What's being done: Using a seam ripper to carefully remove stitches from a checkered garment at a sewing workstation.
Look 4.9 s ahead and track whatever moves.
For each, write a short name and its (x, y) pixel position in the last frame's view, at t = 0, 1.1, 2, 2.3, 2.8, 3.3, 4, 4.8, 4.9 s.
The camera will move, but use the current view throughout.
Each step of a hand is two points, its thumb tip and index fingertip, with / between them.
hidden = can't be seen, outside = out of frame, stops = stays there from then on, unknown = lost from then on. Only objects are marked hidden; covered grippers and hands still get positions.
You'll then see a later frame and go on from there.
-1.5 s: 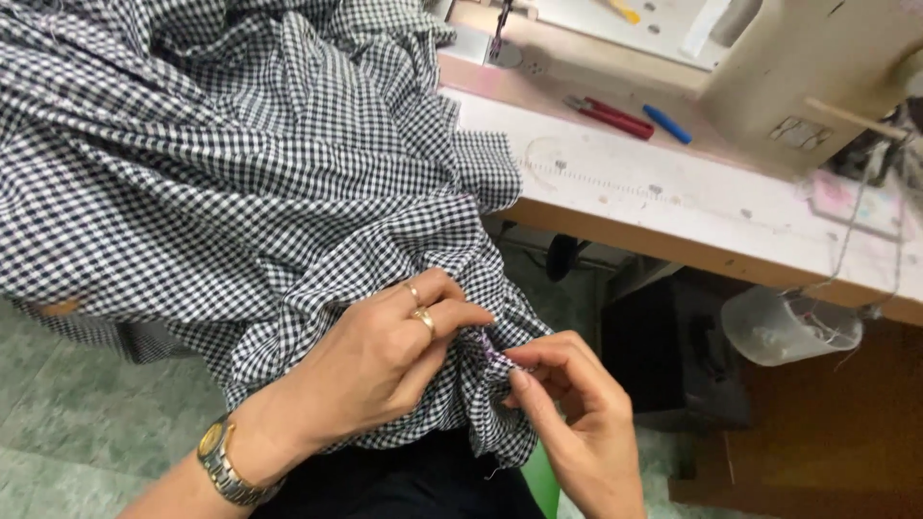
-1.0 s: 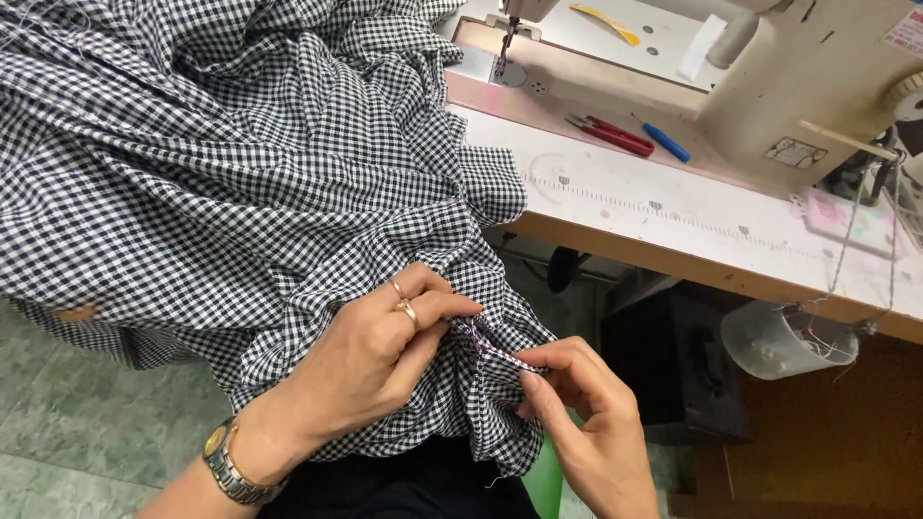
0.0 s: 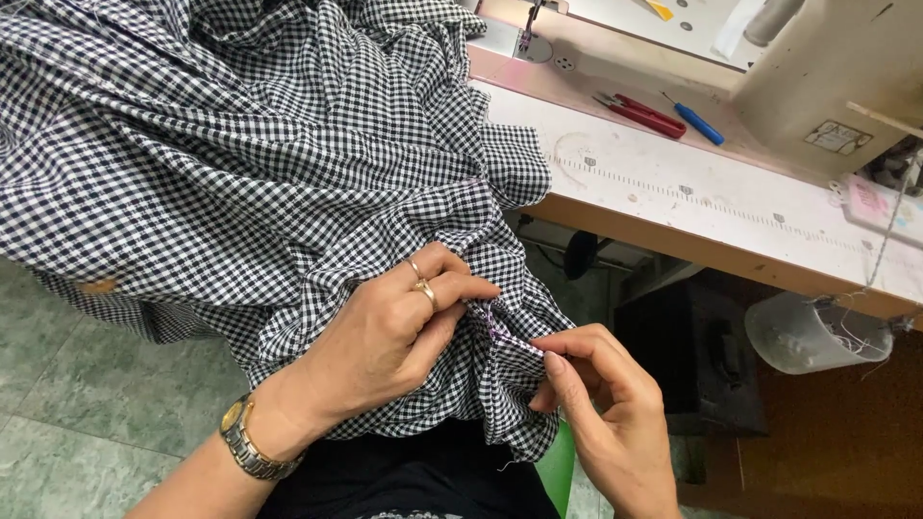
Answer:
black-and-white checkered garment: (314, 192) (324, 158) (325, 207) (325, 203) (288, 189) (279, 185) (304, 183) (315, 177) (316, 178)
blue seam ripper: (697, 123) (697, 123) (812, 181) (653, 394) (560, 378) (619, 360) (624, 391) (584, 411) (568, 410)
left hand: (455, 306)/(494, 286) (445, 319)/(486, 297) (468, 338)/(502, 311) (458, 364)/(482, 337) (405, 288)/(429, 240) (361, 294)/(372, 260) (429, 365)/(431, 349) (421, 246)/(432, 238) (432, 242)/(441, 234)
right hand: (551, 356)/(530, 351) (725, 168)/(712, 155) (775, 203)/(781, 182) (620, 356)/(603, 359) (498, 385)/(500, 345) (551, 345)/(554, 326) (583, 378)/(557, 366) (523, 411)/(524, 374) (519, 399)/(524, 384)

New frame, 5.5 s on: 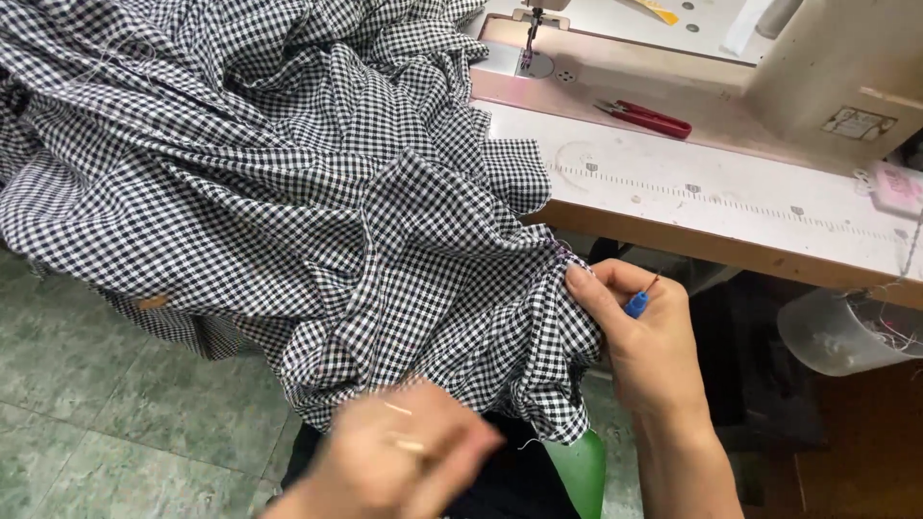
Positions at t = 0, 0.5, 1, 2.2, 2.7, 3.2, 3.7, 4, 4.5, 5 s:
black-and-white checkered garment: (320, 199) (314, 204) (306, 203) (303, 206) (301, 204) (296, 199) (291, 198) (289, 201) (284, 189) (295, 202)
blue seam ripper: (636, 304) (632, 298) (638, 293) (626, 301) (629, 303) (631, 306) (627, 295) (597, 284) (605, 293) (575, 253)
left hand: (481, 422)/(465, 420) (531, 406)/(490, 373) (430, 385)/(409, 385) (429, 367)/(423, 364) (413, 381)/(440, 370) (402, 379)/(404, 348) (370, 367)/(378, 331) (347, 358)/(360, 317) (378, 229)/(380, 230) (393, 379)/(418, 355)
right hand: (569, 272)/(565, 299) (567, 264)/(558, 288) (578, 259)/(563, 279) (572, 265)/(558, 285) (573, 268)/(563, 285) (571, 275)/(561, 281) (569, 271)/(541, 244) (532, 287)/(513, 277) (531, 304)/(537, 310) (500, 259)/(519, 270)

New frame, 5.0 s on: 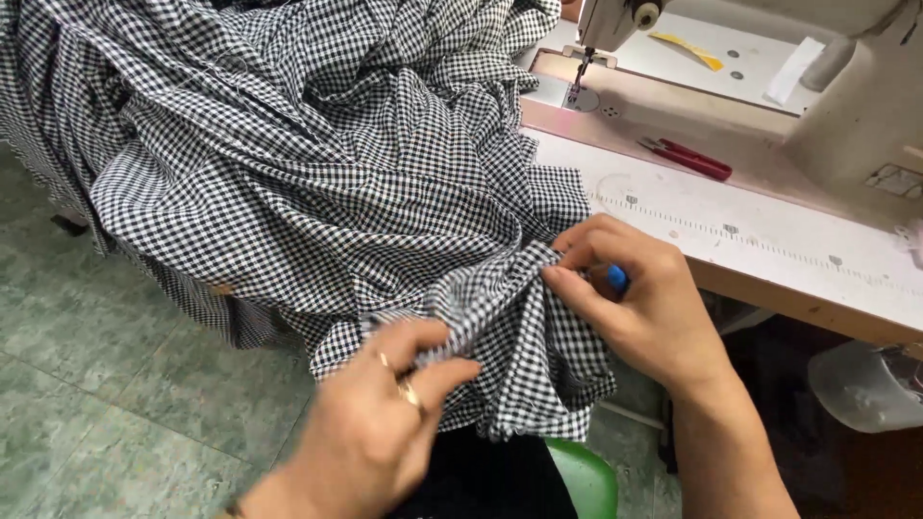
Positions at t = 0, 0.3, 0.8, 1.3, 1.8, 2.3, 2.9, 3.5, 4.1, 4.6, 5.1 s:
black-and-white checkered garment: (368, 205) (368, 211) (361, 212) (360, 214) (353, 214) (350, 213) (353, 211) (356, 208) (360, 206) (369, 210) (382, 208)
blue seam ripper: (617, 275) (586, 258) (623, 262) (546, 368) (547, 376) (521, 413) (533, 409) (485, 479) (554, 469) (662, 457) (657, 471)
left hand: (437, 375)/(464, 354) (469, 390)/(465, 350) (417, 335)/(432, 305) (433, 351)/(427, 329) (422, 349)/(423, 368) (418, 348)/(423, 367) (443, 373)/(446, 328) (407, 349)/(421, 329) (378, 359)/(390, 341) (371, 349)/(380, 339) (390, 290)/(416, 294)
right hand: (545, 274)/(561, 287) (528, 250)/(545, 267) (553, 250)/(561, 248) (493, 347)/(486, 341) (499, 340)/(491, 343) (468, 371)/(458, 355) (477, 378)/(478, 380) (435, 422)/(443, 408) (520, 433)/(501, 416) (627, 409)/(611, 398) (604, 412)/(593, 416)

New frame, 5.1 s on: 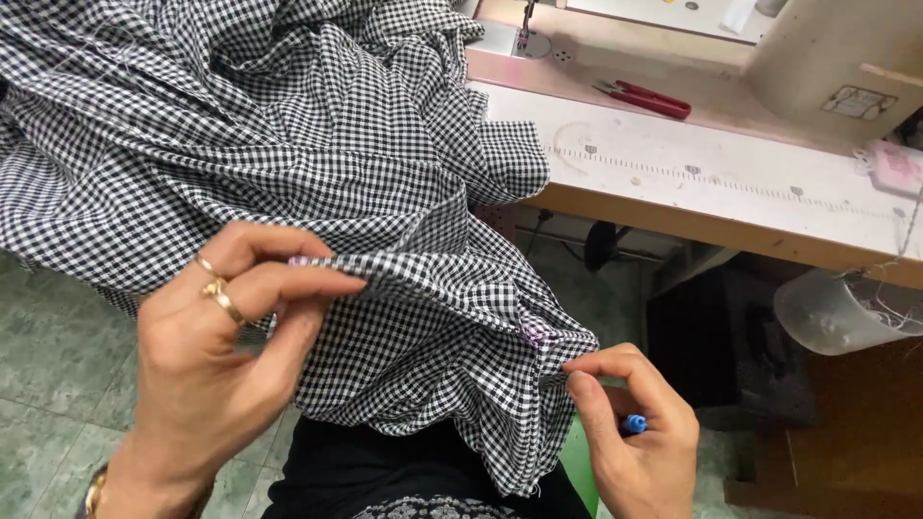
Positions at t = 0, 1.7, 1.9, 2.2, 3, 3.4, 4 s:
black-and-white checkered garment: (303, 185) (390, 217) (376, 219) (330, 218) (302, 215) (300, 194) (303, 206)
blue seam ripper: (633, 424) hidden (739, 343) (611, 366) (637, 379) (634, 343) (655, 351)
right hand: (576, 372)/(566, 377) (744, 344)/(804, 328) (647, 321)/(693, 304) (565, 348)/(568, 367) (578, 345)/(579, 362) (577, 313)/(584, 316) (605, 310)/(595, 329)

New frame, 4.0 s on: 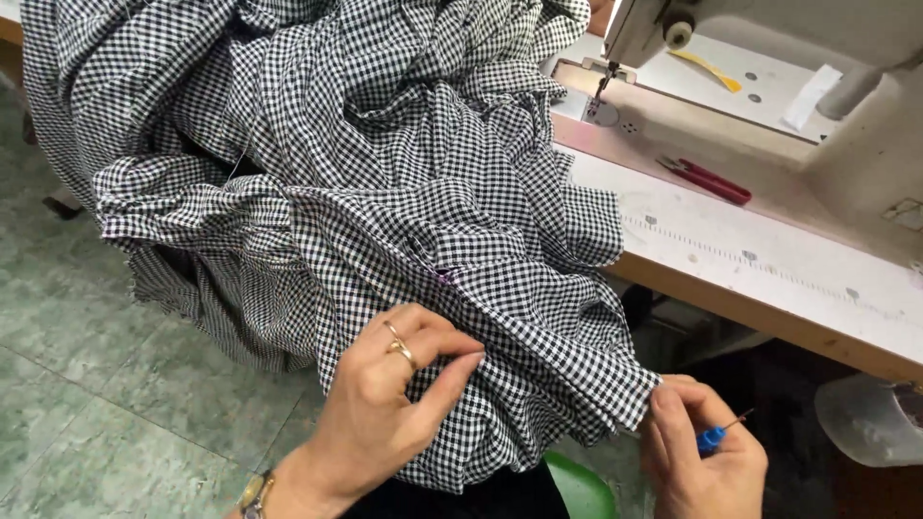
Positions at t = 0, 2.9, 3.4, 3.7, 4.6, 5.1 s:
black-and-white checkered garment: (382, 231) (392, 228) (416, 228) (412, 230) stops
blue seam ripper: (711, 438) (755, 455) (702, 476) (704, 477) (688, 453) (671, 454)
left hand: (479, 355)/(475, 352) (519, 469)/(547, 479) (571, 453)/(572, 434) (622, 479)/(560, 421) (585, 442)/(568, 409) (575, 413)/(566, 409)
right hand: (661, 386)/(647, 403) (689, 396)/(674, 403) (646, 429)/(633, 396) (637, 426)/(617, 416) (624, 415)/(608, 420) (600, 412)/(596, 413)

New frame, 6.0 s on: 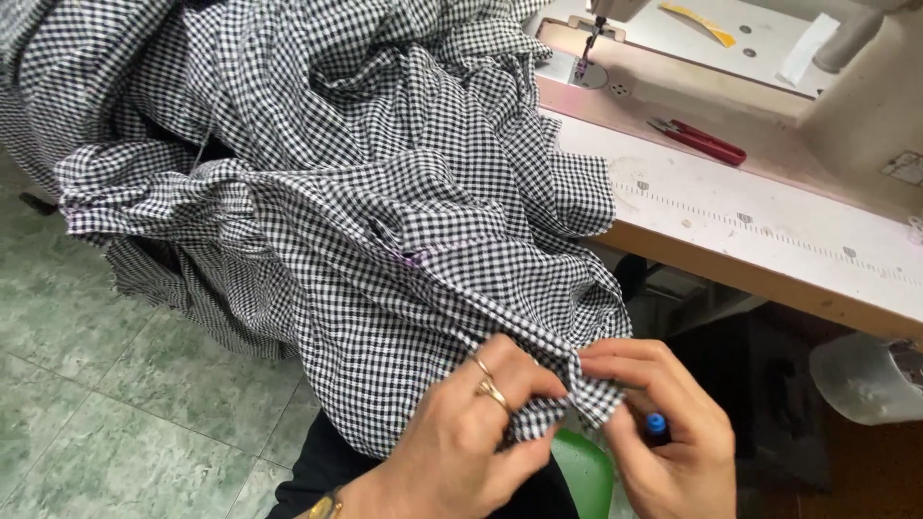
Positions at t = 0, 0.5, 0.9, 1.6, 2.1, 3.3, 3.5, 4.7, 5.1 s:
blue seam ripper: (655, 425) (697, 408) (684, 409) (743, 366) (672, 416) (685, 373) (722, 352) (537, 206) hidden
left hand: (559, 423)/(558, 392) (590, 460)/(555, 384) (526, 418)/(515, 408) (436, 262)/(441, 225) (450, 256)/(442, 237) (499, 377)/(546, 334) (573, 423)/(539, 321) (513, 335)/(500, 280) (479, 293)/(483, 267)
right hand: (607, 393)/(583, 367) (647, 383)/(624, 355) (626, 369)/(607, 338) (681, 343)/(682, 299) (613, 363)/(641, 339) (605, 342)/(631, 306) (643, 338)/(632, 306) (476, 209)/(496, 205) (625, 274)/(571, 253)

